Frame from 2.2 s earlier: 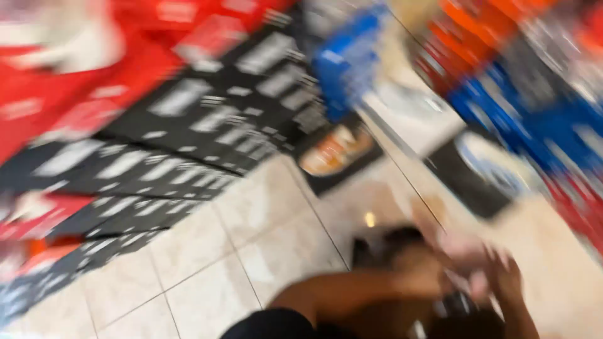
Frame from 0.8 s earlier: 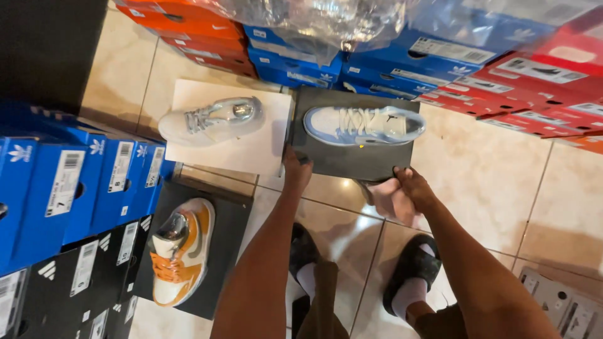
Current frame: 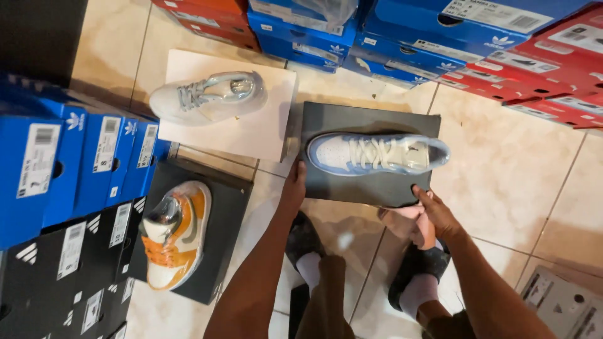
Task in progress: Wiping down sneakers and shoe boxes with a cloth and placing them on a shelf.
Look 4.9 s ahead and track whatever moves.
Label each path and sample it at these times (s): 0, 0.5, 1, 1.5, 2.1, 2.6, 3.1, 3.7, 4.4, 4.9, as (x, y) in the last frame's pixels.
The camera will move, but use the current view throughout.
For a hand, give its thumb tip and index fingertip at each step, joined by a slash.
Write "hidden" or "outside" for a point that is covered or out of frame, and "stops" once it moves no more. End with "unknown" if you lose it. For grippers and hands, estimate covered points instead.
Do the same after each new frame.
light blue and white sneaker: (378, 154) (458, 269) outside outside outside outside outside outside outside outside
black Jordan shoe box: (369, 158) (421, 267) outside outside outside hidden hidden hidden hidden hidden
pink cloth: (411, 224) outside outside outside outside hidden hidden hidden hidden outside
left hand: (302, 162)/(298, 158) (277, 336)/(272, 272) outside outside outside outside outside unknown
right hand: (411, 183)/(415, 183) (528, 327)/(516, 308) outside outside outside unknown

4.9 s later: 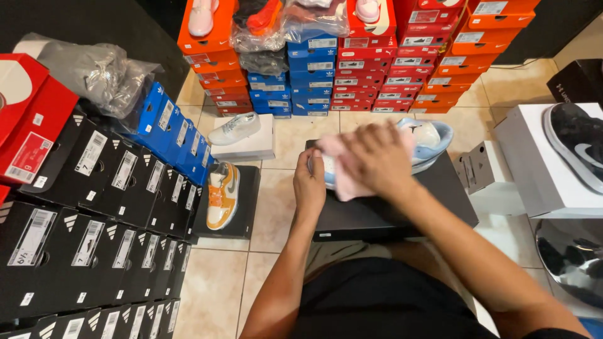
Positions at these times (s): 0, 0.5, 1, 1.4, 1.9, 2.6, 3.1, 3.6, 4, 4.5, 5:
light blue and white sneaker: (419, 146) (388, 169) (452, 169) (344, 177) (378, 165) (382, 160) (380, 159) (414, 149) (371, 149) (370, 153) (365, 151)
pink cloth: (353, 165) (444, 149) (374, 166) (369, 157) (412, 127) (422, 127) (427, 132) (351, 134) (420, 123) (425, 143) (423, 143)
left hand: (317, 153)/(317, 150) (339, 174)/(331, 150) (353, 160)/(340, 140) (306, 156)/(312, 150) (364, 195)/(331, 158) (330, 167)/(329, 175) (352, 172)/(341, 148) (333, 142)/(341, 143) (312, 129)/(326, 132) (301, 148)/(305, 156) (319, 149)/(301, 157)
right hand: (342, 155)/(342, 135) (451, 133)/(446, 146) (373, 155)/(368, 133) (386, 176)/(371, 135) (430, 126)/(428, 107) (427, 125)/(422, 120) (431, 124)/(426, 116) (345, 176)/(346, 147) (428, 125)/(431, 110) (434, 131)/(436, 131) (429, 140)/(435, 136)

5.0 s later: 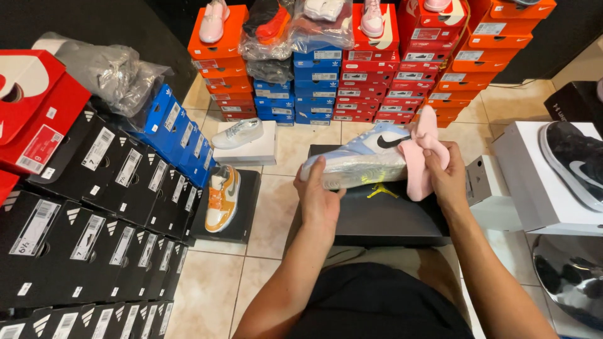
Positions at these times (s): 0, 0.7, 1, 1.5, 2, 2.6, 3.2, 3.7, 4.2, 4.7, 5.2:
light blue and white sneaker: (366, 157) (376, 172) (376, 177) (370, 179) (405, 171) (352, 178) (375, 181) (374, 183) (350, 178) (397, 166) (338, 178)
pink cloth: (422, 153) (438, 150) (444, 155) (431, 165) (337, 168) (394, 162) (440, 159) (443, 161) (393, 157) (331, 175) (378, 164)
left hand: (322, 153)/(304, 160) (301, 160)/(322, 153) (308, 160)/(325, 153) (301, 161)/(323, 156) (301, 161)/(322, 159) (291, 162)/(322, 158) (296, 162)/(320, 163) (297, 163)/(318, 166) (297, 162)/(314, 156) (296, 156)/(315, 147) (290, 163)/(318, 154)
right hand: (428, 149)/(434, 146) (464, 120)/(433, 119) (476, 135)/(419, 125) (436, 137)/(446, 159) (312, 175)/(313, 155) (397, 149)/(398, 135) (485, 151)/(463, 149) (487, 148)/(463, 151) (397, 136)/(397, 137) (301, 174)/(298, 154) (370, 149)/(372, 137)

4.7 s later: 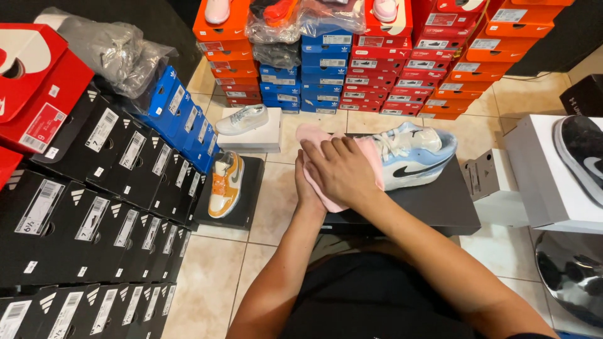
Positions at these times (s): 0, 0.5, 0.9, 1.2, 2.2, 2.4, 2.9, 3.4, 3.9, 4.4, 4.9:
light blue and white sneaker: (407, 157) (345, 168) (377, 162) (354, 169) (377, 167) (379, 169) (446, 162) (392, 166) (375, 143) (358, 155) (384, 153)
pink cloth: (339, 165) (388, 155) (439, 152) (404, 155) (426, 147) (426, 150) (372, 168) (453, 146) (431, 129) (399, 139) (444, 132)
left hand: (303, 144)/(323, 135) (296, 151)/(325, 142) (299, 149)/(325, 142) (302, 151)/(325, 142) (343, 157)/(339, 141) (372, 185)/(349, 141) (379, 202)/(349, 148) (340, 162)/(339, 150) (346, 169)/(334, 149) (334, 164)/(327, 153) (340, 172)/(322, 143)
right hand: (308, 163)/(305, 142) (381, 138)/(383, 126) (465, 124)/(450, 126) (399, 121)/(400, 128) (434, 120)/(439, 125) (442, 127)/(446, 130) (353, 169)/(356, 150) (459, 117)/(450, 122) (419, 144)/(437, 124) (398, 137)/(393, 115) (460, 109)/(442, 115)

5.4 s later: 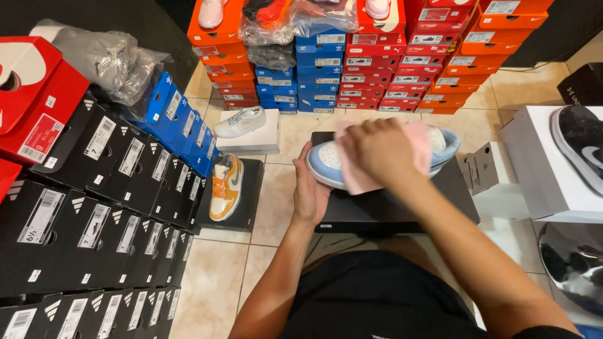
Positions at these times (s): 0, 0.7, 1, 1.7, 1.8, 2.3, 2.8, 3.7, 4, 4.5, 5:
light blue and white sneaker: (332, 164) (410, 151) (344, 164) (376, 165) (375, 170) (330, 170) (404, 144) (378, 153) (377, 162) (423, 159) (418, 151)
pink cloth: (377, 158) (337, 163) (386, 153) (436, 146) (435, 155) (375, 166) (332, 157) (441, 145) (440, 151) (366, 162) (344, 165)
left hand: (293, 160)/(309, 143) (303, 158)/(313, 152) (315, 154)/(309, 147) (309, 154)/(308, 144) (306, 154)/(308, 145) (305, 153)/(311, 145) (292, 154)/(308, 145) (313, 158)/(311, 143) (315, 156)/(314, 142) (304, 155)/(310, 143) (310, 156)/(313, 148)
right hand: (346, 138)/(352, 134) (308, 159)/(307, 140) (373, 133)/(379, 124) (436, 140)/(427, 139) (431, 136)/(419, 139) (347, 160)/(355, 146) (306, 170)/(304, 150) (449, 104)/(435, 116) (446, 129)/(439, 135) (327, 148)/(337, 142) (321, 159)/(314, 140)

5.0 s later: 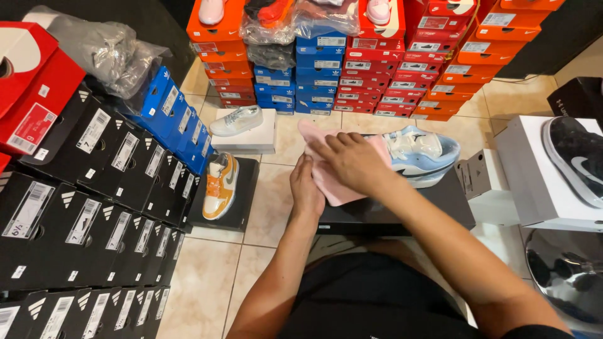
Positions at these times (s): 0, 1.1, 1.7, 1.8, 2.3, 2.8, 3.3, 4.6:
light blue and white sneaker: (416, 156) (377, 170) (419, 169) (417, 167) (418, 167) (427, 162) (354, 163) (411, 162)
pink cloth: (344, 168) (435, 146) (346, 166) (346, 166) (348, 165) (344, 167) (404, 159) (470, 147)
left hand: (308, 157)/(312, 149) (307, 158)/(307, 143) (306, 156)/(310, 145) (308, 155)/(311, 144) (312, 157)/(313, 145) (318, 154)/(313, 144) (317, 155)/(310, 139) (413, 176)/(391, 140)
right hand: (321, 161)/(314, 142) (451, 120)/(439, 132) (322, 152)/(333, 149) (319, 153)/(328, 150) (316, 153)/(328, 151) (340, 154)/(351, 142) (406, 143)/(413, 128) (487, 148)/(464, 138)

